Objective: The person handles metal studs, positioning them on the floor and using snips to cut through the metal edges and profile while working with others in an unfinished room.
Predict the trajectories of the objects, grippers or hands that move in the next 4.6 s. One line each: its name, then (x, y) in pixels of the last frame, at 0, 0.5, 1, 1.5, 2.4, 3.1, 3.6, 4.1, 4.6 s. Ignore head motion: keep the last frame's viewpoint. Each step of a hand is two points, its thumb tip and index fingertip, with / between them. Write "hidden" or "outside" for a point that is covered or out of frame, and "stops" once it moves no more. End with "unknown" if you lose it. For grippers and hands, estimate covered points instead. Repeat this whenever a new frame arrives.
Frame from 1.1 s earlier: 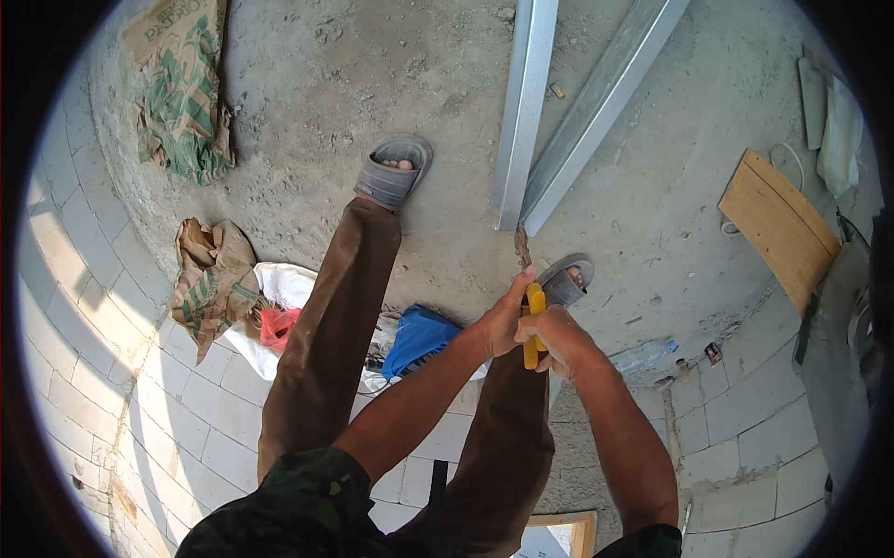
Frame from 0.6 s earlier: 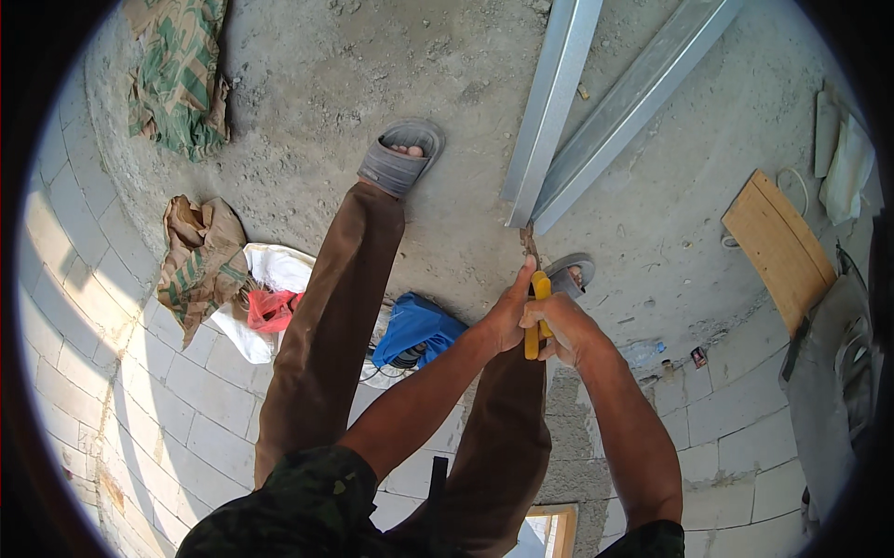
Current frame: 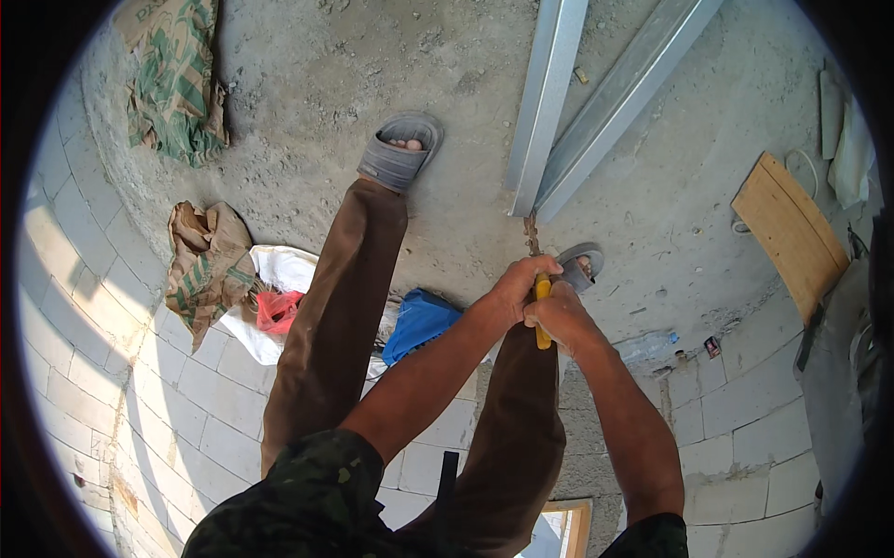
yellow-handled tin snips: (538, 265) (533, 275) (522, 277) (504, 271) (522, 263) (526, 266) (517, 269) (544, 258) (534, 260)
left hand: (554, 265)/(559, 276) (551, 271)/(546, 275) (541, 292)/(538, 293) (526, 283)/(524, 285) (540, 272)/(540, 282) (542, 276)/(545, 274) (529, 289)/(533, 278) (551, 255)/(561, 269) (555, 275)/(555, 285)
right hand: (527, 314)/(534, 304) (517, 323)/(523, 315) (516, 325)/(519, 318) (477, 323)/(496, 296) (509, 304)/(525, 285) (519, 312)/(533, 292) (504, 316)/(528, 281) (548, 303)/(546, 300) (525, 307)/(525, 303)

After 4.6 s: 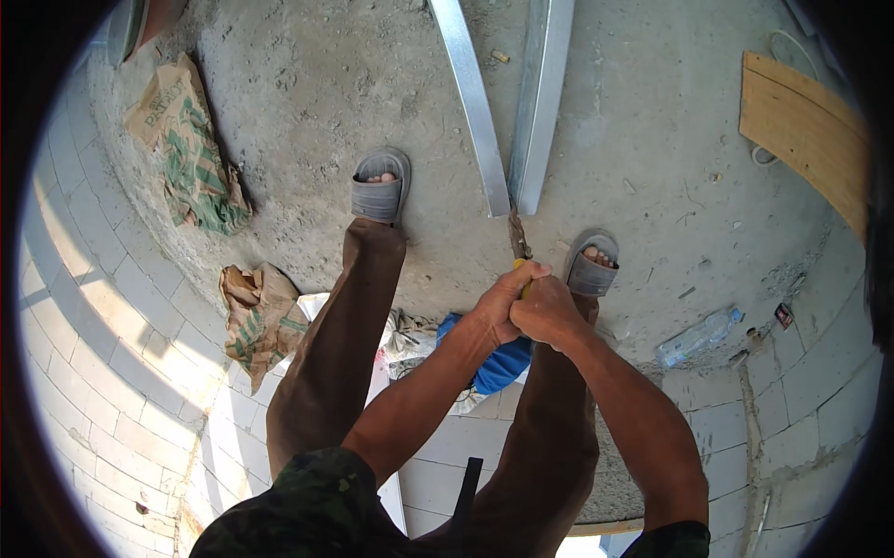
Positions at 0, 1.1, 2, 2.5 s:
yellow-handled tin snips: (521, 255) (517, 268) (542, 333) (541, 321)
galvanized metal stud: (543, 100) (543, 100) (543, 100) (513, 97)
left hand: (543, 265)/(552, 277) (482, 141)/(430, 144) (523, 126)/(455, 81) (533, 103)/(503, 94)
right hand: (523, 307)/(527, 303) (508, 313)/(536, 272) (511, 387)/(543, 351) (513, 381)/(540, 342)

